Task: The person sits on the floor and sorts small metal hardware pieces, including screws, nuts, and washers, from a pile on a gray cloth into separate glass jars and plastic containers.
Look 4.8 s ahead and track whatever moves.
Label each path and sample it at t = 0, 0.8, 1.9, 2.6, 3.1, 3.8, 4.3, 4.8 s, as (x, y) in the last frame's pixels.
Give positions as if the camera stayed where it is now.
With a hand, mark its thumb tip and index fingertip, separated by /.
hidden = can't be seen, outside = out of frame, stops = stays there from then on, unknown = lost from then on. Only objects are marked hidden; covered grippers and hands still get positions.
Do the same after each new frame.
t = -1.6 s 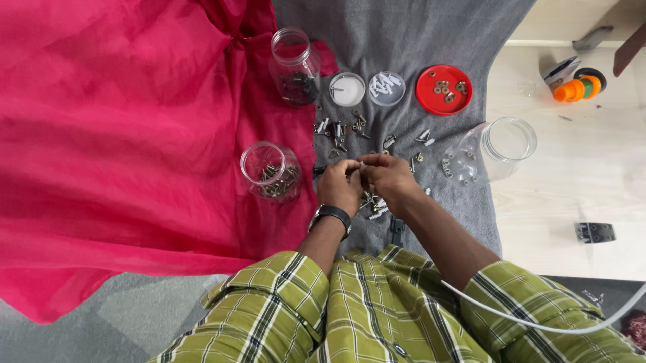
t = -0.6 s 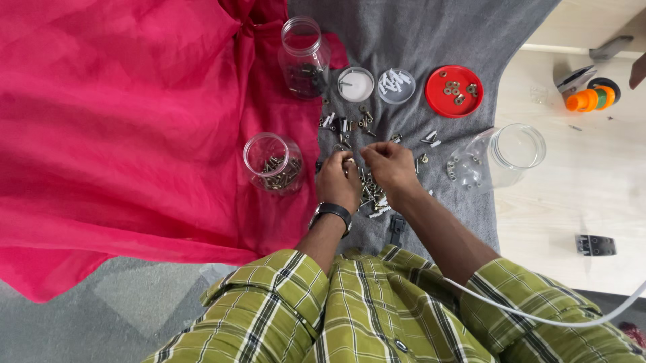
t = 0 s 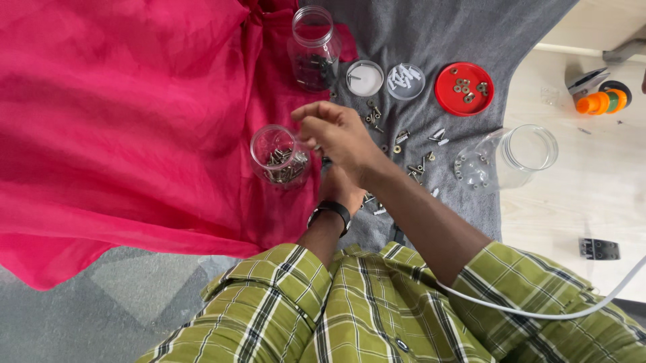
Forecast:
small metal washer: hidden hidden hidden hidden hidden (367, 162) (406, 120) hidden
left hand: (358, 175)/(350, 169) (374, 167)/(373, 163) (363, 163)/(362, 164) (378, 190)/(358, 164) (371, 183)/(371, 168) (363, 164)/(361, 163) (363, 171)/(363, 168) (363, 199)/(345, 167)
right hand: (302, 125)/(294, 119) (381, 159)/(383, 165) (414, 84)/(410, 87) (392, 167)/(402, 151) (369, 168)/(376, 175) (369, 162)/(369, 161) (408, 123)/(402, 123) (385, 141)/(387, 135)

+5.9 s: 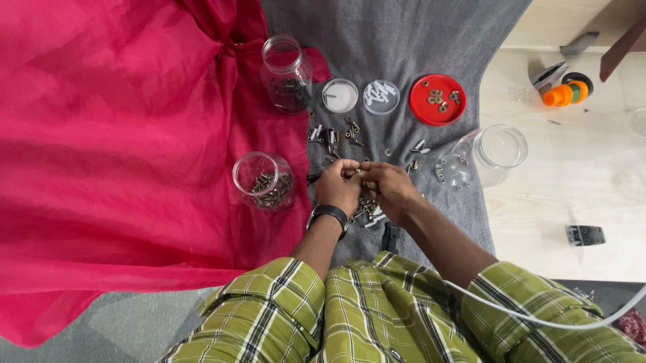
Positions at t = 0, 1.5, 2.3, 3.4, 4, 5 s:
small metal screw: hidden (350, 179) (271, 155) hidden hidden hidden
left hand: (359, 174)/(356, 165) (345, 177)/(345, 175) (335, 166)/(332, 167) (358, 199)/(348, 182) (355, 180)/(356, 180) (358, 177)/(357, 183)
right hand: (365, 175)/(360, 167) (353, 180)/(354, 190) (276, 156)/(280, 165) (362, 188)/(355, 183) (361, 173)/(353, 177) (364, 179)/(364, 175)

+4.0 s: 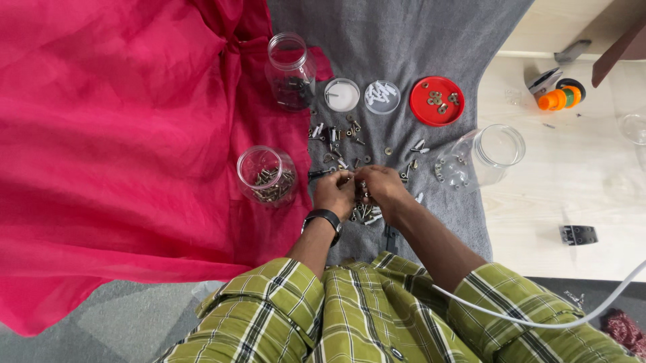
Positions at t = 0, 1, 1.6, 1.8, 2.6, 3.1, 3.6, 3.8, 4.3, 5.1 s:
small metal washer: hidden hidden (357, 178) (356, 179) (422, 96) hidden hidden hidden hidden hidden
left hand: (354, 180)/(356, 179) (357, 177)/(356, 182) (353, 183)/(354, 177) (355, 182)/(354, 176) (337, 192)/(339, 177) (331, 184)/(330, 170) (333, 182)/(327, 170) (337, 183)/(331, 169) (355, 181)/(354, 175) (350, 194)/(339, 183)
right hand: (360, 172)/(353, 176) (364, 178)/(364, 175) (362, 180)/(362, 174) (361, 180)/(360, 176) (425, 102)/(429, 98) (355, 184)/(345, 157) (369, 188)/(368, 161) (367, 182)/(377, 155) (363, 173)/(374, 168) (356, 196)/(360, 189)

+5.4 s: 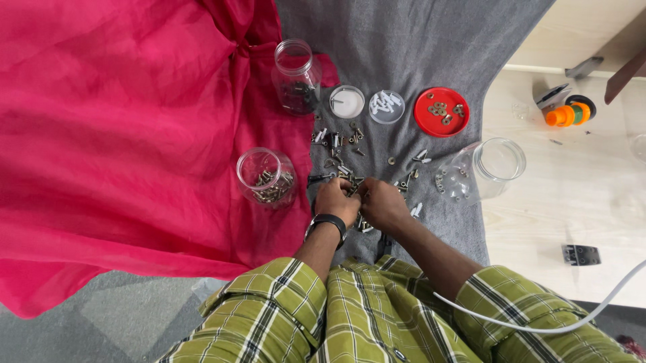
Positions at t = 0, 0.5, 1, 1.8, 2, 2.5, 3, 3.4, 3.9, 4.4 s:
left hand: (357, 197)/(348, 185) (347, 197)/(348, 186) (357, 193)/(355, 179) (354, 181)/(353, 174) (354, 182)/(357, 173) (369, 184)/(369, 176) (359, 187)/(361, 182) (359, 192)/(360, 185) (364, 187)/(365, 180) (362, 191)/(364, 186)
right hand: (360, 203)/(363, 196) (353, 207)/(359, 193) (359, 184)/(353, 181) (366, 182)/(366, 184) (382, 170)/(381, 169) (408, 150)/(404, 152) (445, 113)/(440, 110) (410, 144)/(404, 126) (385, 194)/(384, 177) (383, 187)/(391, 170)

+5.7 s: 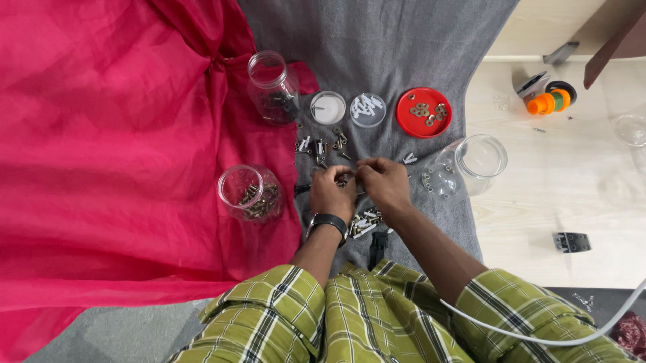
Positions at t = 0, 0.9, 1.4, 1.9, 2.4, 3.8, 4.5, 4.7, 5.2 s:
left hand: (353, 180)/(347, 172) (350, 188)/(347, 182) (345, 189)/(341, 185) (345, 192)/(336, 184) (341, 181)/(336, 176) (339, 192)/(332, 181) (332, 199)/(321, 192) (332, 200)/(330, 195) (335, 186)/(335, 180)
right hand: (364, 170)/(360, 167) (415, 112)/(422, 114) (350, 150)/(346, 126) (353, 167)/(351, 160) (343, 171)/(346, 173) (347, 180)/(345, 181) (343, 182)/(344, 181) (345, 189)/(341, 184) (341, 181)/(335, 177)

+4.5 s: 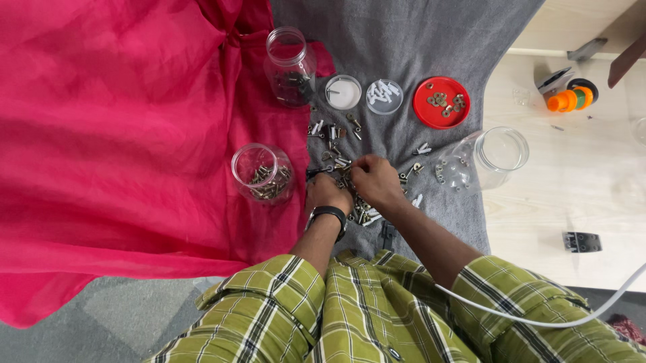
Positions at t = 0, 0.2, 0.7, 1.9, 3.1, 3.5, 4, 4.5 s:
small brass screw: hidden hidden (348, 167) (342, 161) (350, 164) (351, 159) (272, 122) (271, 131)
left hand: (343, 187)/(332, 179) (343, 188)/(341, 183) (348, 174)/(347, 168) (339, 164)/(339, 162) (347, 167)/(348, 165) (348, 172)/(339, 166) (351, 184)/(343, 188) (348, 181)/(339, 183)
right hand: (356, 171)/(357, 170) (358, 178)/(354, 173) (354, 169)/(348, 165) (347, 165)/(348, 166) (354, 160)/(355, 161) (354, 157)/(357, 154) (273, 132)/(274, 124) (275, 139)/(277, 135)

